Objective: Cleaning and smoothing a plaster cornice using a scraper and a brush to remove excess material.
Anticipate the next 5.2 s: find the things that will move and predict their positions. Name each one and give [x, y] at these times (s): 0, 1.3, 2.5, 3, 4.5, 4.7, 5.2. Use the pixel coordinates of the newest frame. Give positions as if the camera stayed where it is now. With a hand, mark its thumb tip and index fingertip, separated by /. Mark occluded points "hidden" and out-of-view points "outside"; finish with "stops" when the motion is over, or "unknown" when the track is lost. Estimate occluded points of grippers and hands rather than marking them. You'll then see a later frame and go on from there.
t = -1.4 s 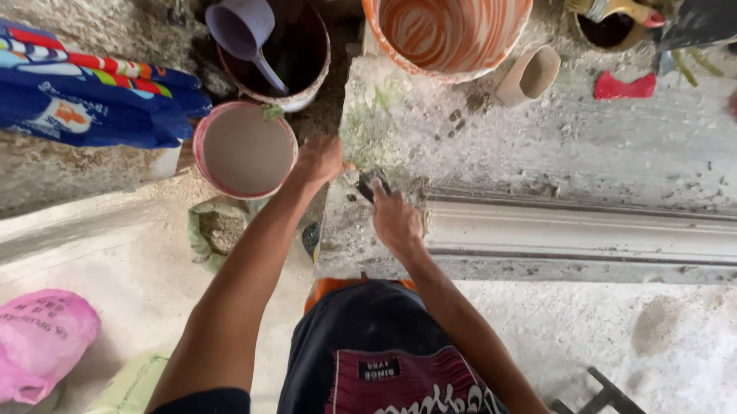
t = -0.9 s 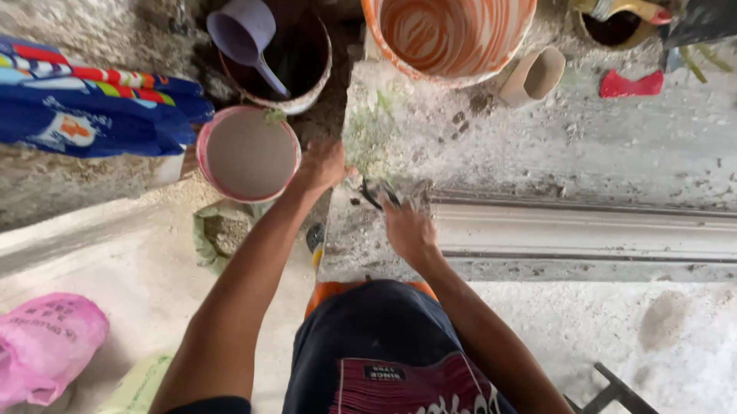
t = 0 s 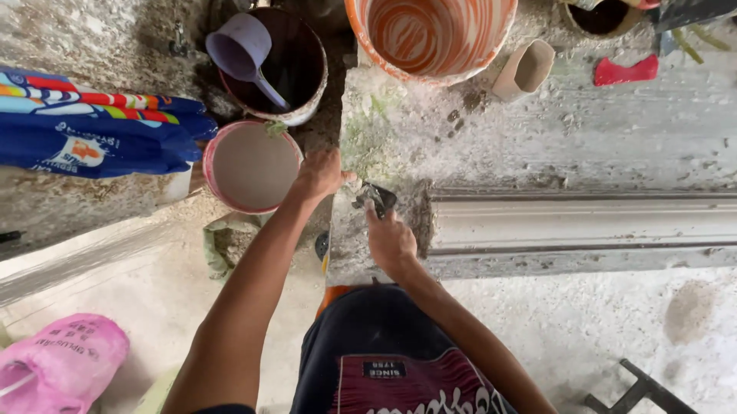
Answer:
scraper with orange handle: [373, 207] hidden [306, 219] hidden [426, 264] [486, 246] [685, 115]
scraper with yellow-white handle and dark blade: [362, 189] [246, 255] [259, 275] [293, 297] [405, 272] [455, 226] [646, 126]
left hand: [356, 177]/[331, 162] [235, 269]/[240, 284] [265, 287]/[274, 286] [303, 296]/[296, 284] [381, 281]/[389, 279] [435, 245]/[437, 248] [580, 188]/[554, 183]
right hand: [380, 233]/[373, 202] [341, 240]/[341, 238] [343, 223]/[349, 202] [333, 269]/[340, 260] [416, 244]/[411, 245] [476, 219]/[460, 220] [655, 109]/[631, 118]

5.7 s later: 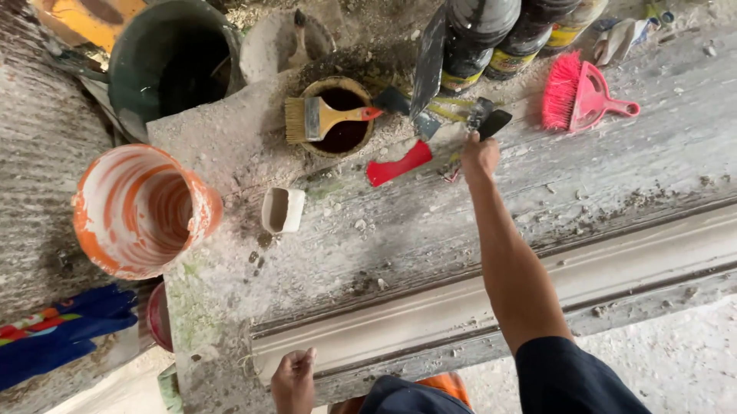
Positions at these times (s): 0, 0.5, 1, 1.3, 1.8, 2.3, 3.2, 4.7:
scraper with yellow-white handle and dark blade: [484, 133] [495, 124] stops
red hand brush: [583, 95] [583, 95] [599, 109] [537, 212] [252, 316] [257, 300] [158, 307] outside
left hand: [311, 351]/[307, 359] [289, 360]/[284, 353] [296, 360]/[288, 355] [277, 348]/[269, 343] [243, 308]/[236, 299] [226, 335]/[213, 312] [191, 392]/[174, 375] outside/[193, 387]
right hand: [473, 132]/[475, 144] [588, 106]/[573, 129] [613, 132]/[619, 131] [540, 221]/[533, 226] [281, 324]/[277, 303] [264, 323]/[276, 312] [193, 309]/[161, 300] outside

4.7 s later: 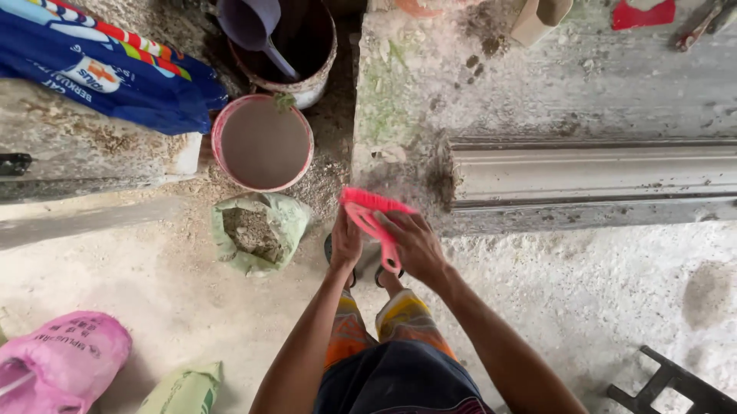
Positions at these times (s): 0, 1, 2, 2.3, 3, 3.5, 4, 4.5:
red hand brush: [378, 219] [442, 239] [499, 228] [700, 226] outside [678, 142] [622, 97] [736, 110]
left hand: [356, 213]/[348, 194] [249, 270]/[254, 287] [499, 226]/[498, 206] [515, 198]/[516, 172] [530, 177]/[507, 150] [559, 161]/[516, 155] [564, 170]/[525, 158] [558, 180]/[501, 168]
right hand: [391, 234]/[375, 217] [452, 250]/[449, 255] [514, 248]/[516, 251] [713, 235]/[710, 238] outside [684, 148]/[680, 155] [653, 113]/[637, 111] outside

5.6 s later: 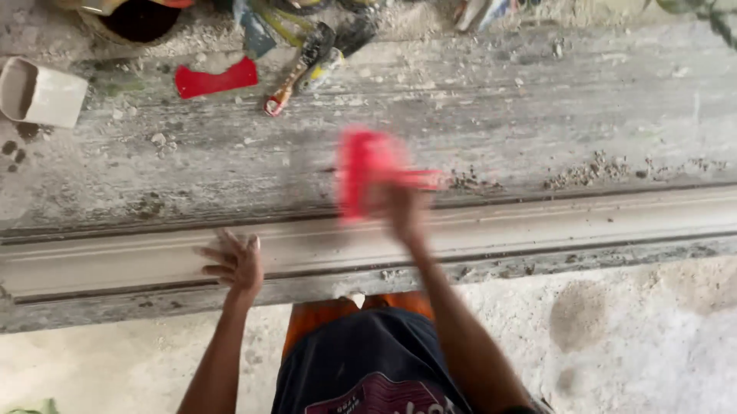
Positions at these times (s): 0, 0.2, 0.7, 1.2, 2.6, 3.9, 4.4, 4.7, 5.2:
red hand brush: [374, 173] [342, 186] [424, 147] [503, 213] [462, 272] [508, 263] [641, 252] [624, 263] [499, 253]
left hand: [251, 232]/[217, 228] [251, 238]/[224, 232] [263, 244]/[221, 235] [278, 260]/[226, 236] [208, 273]/[198, 266] [428, 227]/[384, 212] [427, 231]/[378, 215] [431, 236]/[381, 219] [429, 238]/[382, 220]
right hand: [414, 186]/[399, 179] [367, 191]/[366, 198] [448, 182]/[446, 176] [521, 221]/[515, 222] [481, 285]/[471, 283] [554, 273]/[544, 267] [665, 266]/[640, 252] [655, 279]/[643, 269] [533, 264]/[532, 257]

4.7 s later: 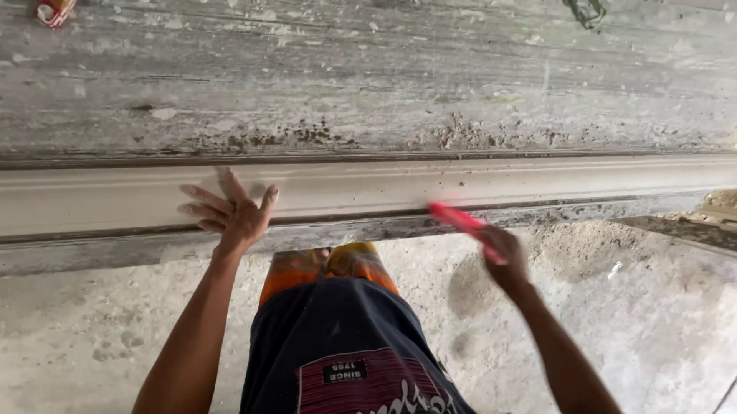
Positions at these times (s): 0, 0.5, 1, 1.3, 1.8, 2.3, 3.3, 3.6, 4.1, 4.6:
red hand brush: [464, 225] [336, 212] [590, 163] [343, 96] [599, 116] [410, 167] [617, 153] [417, 123] [511, 163] [573, 188]
left hand: [273, 194]/[226, 176] [273, 197]/[229, 178] [290, 181]/[235, 181] [317, 176]/[260, 184] [327, 186]/[264, 192] [337, 195]/[267, 192] [335, 194]/[266, 193] [310, 217]/[267, 185] [328, 194]/[268, 184] [400, 180]/[369, 172]
right hand: [488, 240]/[478, 230] [369, 224]/[368, 216] [574, 168]/[574, 173] [363, 112]/[363, 126] [597, 119]/[592, 127] [440, 179]/[427, 167] [635, 145]/[627, 156] [451, 140]/[444, 131] [534, 166]/[527, 162] [579, 197]/[573, 209]

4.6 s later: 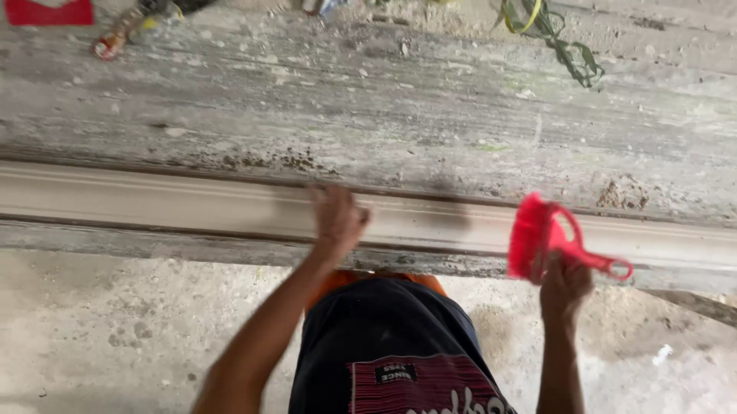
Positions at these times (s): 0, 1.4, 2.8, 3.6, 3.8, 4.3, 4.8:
scraper with orange handle: [129, 23] [133, 1] [399, 191] [440, 200] [450, 202] [359, 232] [287, 256]
red hand brush: [553, 241] [474, 298] [491, 294] [509, 304] [509, 292] [511, 285] [501, 263]
left hand: [372, 211]/[346, 200] [133, 34]/[109, 25] [332, 198]/[341, 194] [291, 195]/[294, 184] [370, 194]/[378, 184] [281, 255]/[285, 243] [262, 272]/[272, 254]
right hand: [558, 252]/[551, 264] [478, 309]/[483, 322] [496, 305]/[495, 307] [511, 313]/[509, 315] [514, 300]/[512, 303] [514, 294]/[512, 294] [505, 272]/[508, 281]

